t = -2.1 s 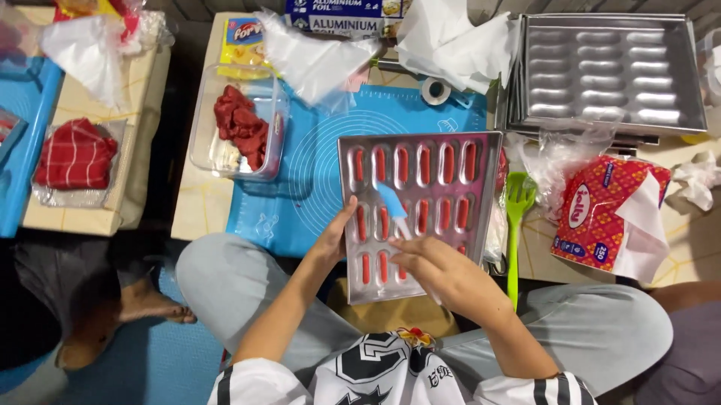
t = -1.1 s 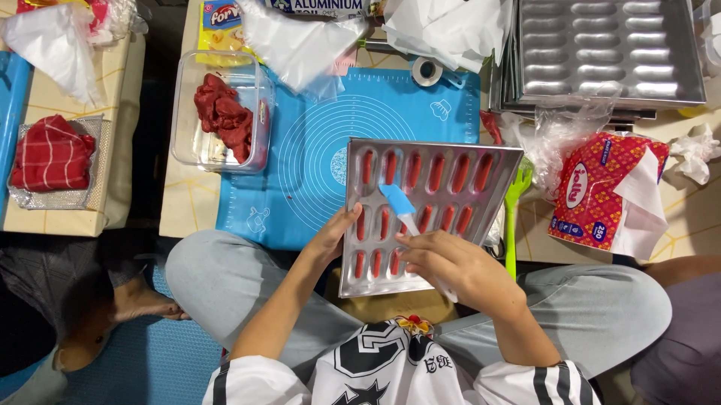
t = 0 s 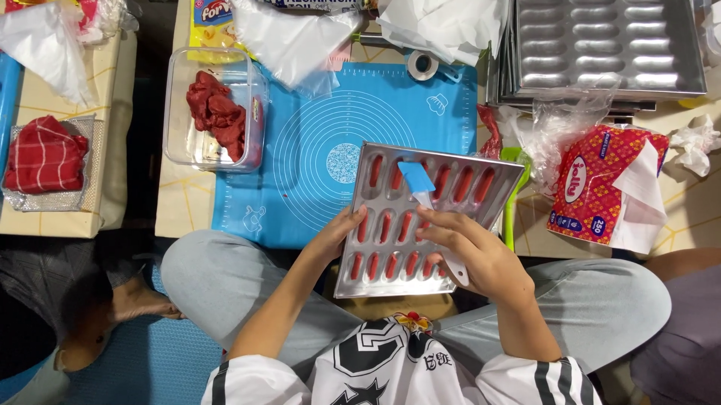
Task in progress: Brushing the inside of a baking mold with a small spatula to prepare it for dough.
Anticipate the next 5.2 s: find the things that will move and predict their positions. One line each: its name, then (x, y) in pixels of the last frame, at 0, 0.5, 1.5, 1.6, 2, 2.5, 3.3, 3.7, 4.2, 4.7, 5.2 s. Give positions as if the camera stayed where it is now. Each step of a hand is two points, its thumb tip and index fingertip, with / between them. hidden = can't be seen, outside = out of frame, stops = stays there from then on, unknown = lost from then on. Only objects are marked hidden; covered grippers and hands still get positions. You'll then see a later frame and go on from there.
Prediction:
small blue spatula with white handle: (434, 219) (433, 219) (404, 233) (406, 235) (438, 217) (438, 215) (443, 213) (439, 208) (452, 213) stops
left hand: (364, 202)/(365, 224) (363, 197)/(366, 228) (349, 200)/(375, 200) (348, 201)/(373, 201) (347, 204)/(370, 204) (358, 201)/(375, 217) (359, 204)/(374, 215) (356, 207)/(372, 207) (350, 205)/(369, 201) (349, 206)/(364, 202) (354, 201)/(370, 209)
right hand: (432, 256)/(421, 232) (436, 255)/(422, 232) (403, 267)/(396, 245) (407, 266)/(398, 248) (443, 242)/(439, 231) (442, 240)/(441, 229) (447, 241)/(443, 231) (441, 238)/(440, 227) (459, 247)/(451, 231) (454, 244)/(446, 222) (449, 248)/(445, 222)

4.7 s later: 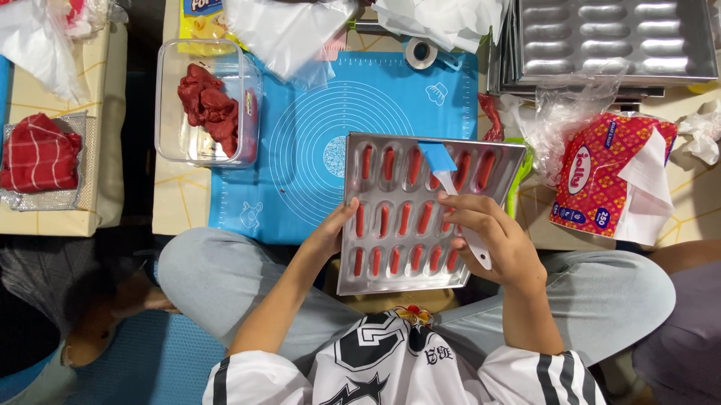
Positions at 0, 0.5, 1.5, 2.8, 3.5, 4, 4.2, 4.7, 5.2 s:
small blue spatula with white handle: (455, 201) (450, 203) (444, 204) (426, 229) (428, 226) (429, 227) (428, 227) (428, 225) (431, 233)
left hand: (348, 201)/(364, 196) (352, 196)/(369, 203) (350, 196)/(370, 202) (341, 186)/(364, 202) (349, 192)/(365, 205) (349, 193)/(370, 195) (350, 192)/(370, 197) (347, 195)/(368, 191) (341, 194)/(364, 189)
right hand: (454, 240)/(445, 217) (448, 243)/(444, 217) (437, 240)/(431, 223) (423, 259)/(416, 243) (424, 253)/(416, 239) (422, 254)/(416, 239) (422, 253)/(416, 239) (424, 253)/(417, 239) (426, 260)/(421, 246)

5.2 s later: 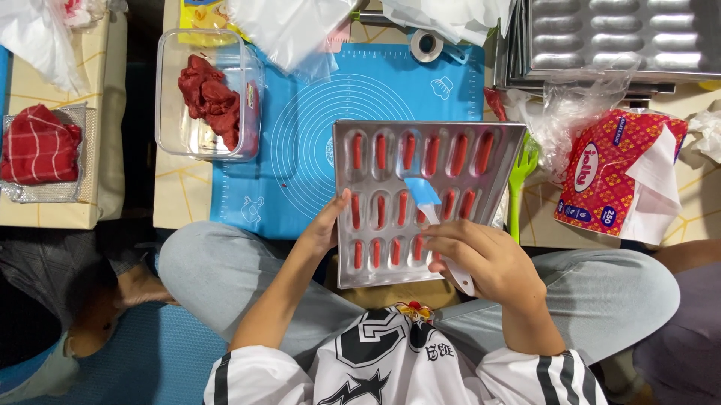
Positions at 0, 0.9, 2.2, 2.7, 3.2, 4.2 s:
small blue spatula with white handle: (437, 231) (451, 226) (450, 224) (450, 223) (454, 226) (486, 203)
left hand: (344, 189)/(367, 185) (333, 184)/(358, 186) (336, 187)/(363, 185) (334, 187)/(361, 188) (336, 188)/(361, 187) (354, 191)/(371, 206)
right hand: (432, 258)/(427, 244) (443, 252)/(438, 240) (444, 247)/(437, 234) (446, 245)/(437, 229) (452, 248)/(440, 233) (478, 239)/(468, 216)

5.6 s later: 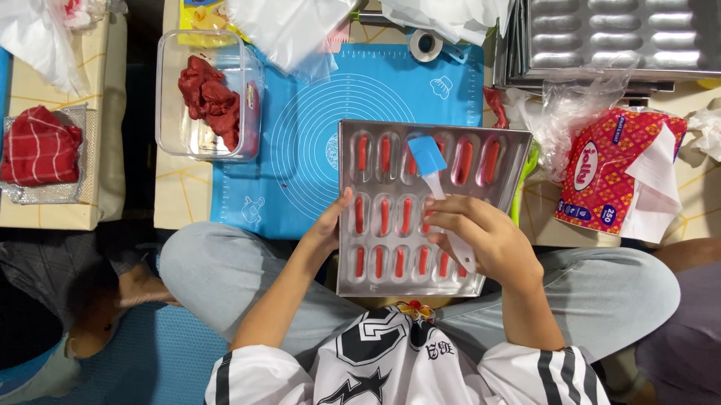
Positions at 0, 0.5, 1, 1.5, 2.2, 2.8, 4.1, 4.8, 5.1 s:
small blue spatula with white handle: (442, 200) (512, 200) (471, 199) (470, 202) (462, 208) (459, 202) (423, 210) (455, 221) (523, 192)
left hand: (341, 187)/(367, 192) (341, 191)/(358, 182) (349, 191)/(370, 191) (353, 193)/(374, 192) (346, 181)/(369, 197) (342, 177)/(369, 192) (363, 195)/(371, 220) (350, 186)/(369, 206) (337, 189)/(357, 182)
right hand: (433, 229)/(429, 220) (523, 225)/(518, 211) (477, 227)/(476, 209) (476, 225)/(470, 212) (469, 233)/(463, 217) (462, 227)/(456, 210) (425, 236)/(423, 223) (458, 253)/(454, 230) (522, 222)/(521, 208)

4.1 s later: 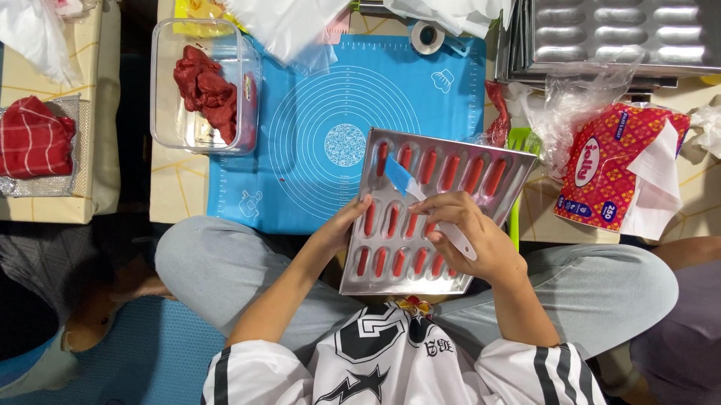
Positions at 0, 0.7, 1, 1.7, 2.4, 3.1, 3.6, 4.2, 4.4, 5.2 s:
metal baking mold with red dough strips: (428, 218) (426, 210) (418, 203) stops
small blue spatula with white handle: (428, 206) (460, 217) (531, 189) (498, 192) (503, 192) (525, 187) (532, 186) (535, 175) (538, 175) (527, 180)
left hand: (367, 190)/(373, 216) (353, 181)/(372, 201) (339, 184)/(360, 177) (352, 189)/(374, 184) (348, 191)/(366, 183) (350, 194)/(364, 181) (356, 199)/(366, 179) (356, 198)/(366, 180) (357, 198)/(365, 179) (352, 191)/(365, 178)
right hand: (429, 233)/(427, 220) (463, 250)/(459, 227) (529, 219)/(528, 206) (498, 219)/(489, 193) (510, 222)/(499, 192) (522, 214)/(531, 191) (542, 208)/(560, 177) (547, 193)/(564, 161) (546, 195)/(564, 160) (526, 199)/(541, 169)

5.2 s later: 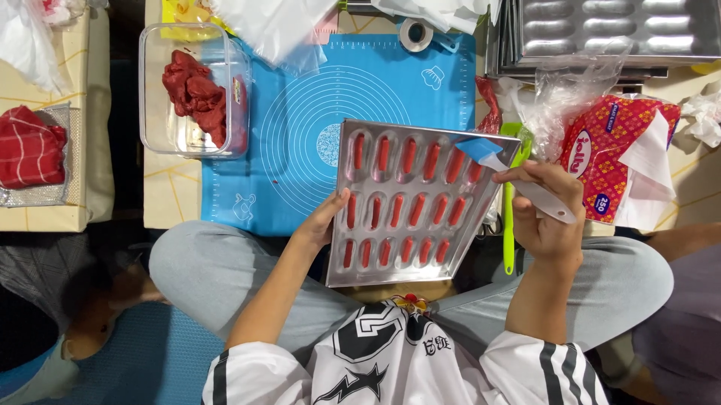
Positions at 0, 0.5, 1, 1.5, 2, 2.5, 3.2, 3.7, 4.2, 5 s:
metal baking mold with red dough strips: (411, 206) (400, 189) (403, 193) (401, 192) (404, 194) (406, 200) stops
small blue spatula with white handle: (514, 177) (495, 202) (471, 201) (464, 209) (449, 215) (463, 217) (464, 217) (467, 221) (489, 221) (498, 224)
left hand: (344, 193)/(358, 180) (313, 178)/(340, 175) (312, 177)/(342, 176) (311, 177)/(343, 174) (313, 179)/(344, 177) (322, 184)/(350, 185) (313, 178)/(342, 174) (317, 184)/(344, 183) (314, 179)/(340, 171) (317, 183)/(334, 168)
right hand: (513, 195)/(527, 166) (492, 225)/(489, 206) (468, 224)/(460, 209) (458, 232)/(448, 221) (439, 239)/(433, 225) (457, 230)/(450, 225) (455, 243)/(450, 233) (459, 237)/(454, 231) (475, 237)/(473, 228) (480, 243)/(490, 229)

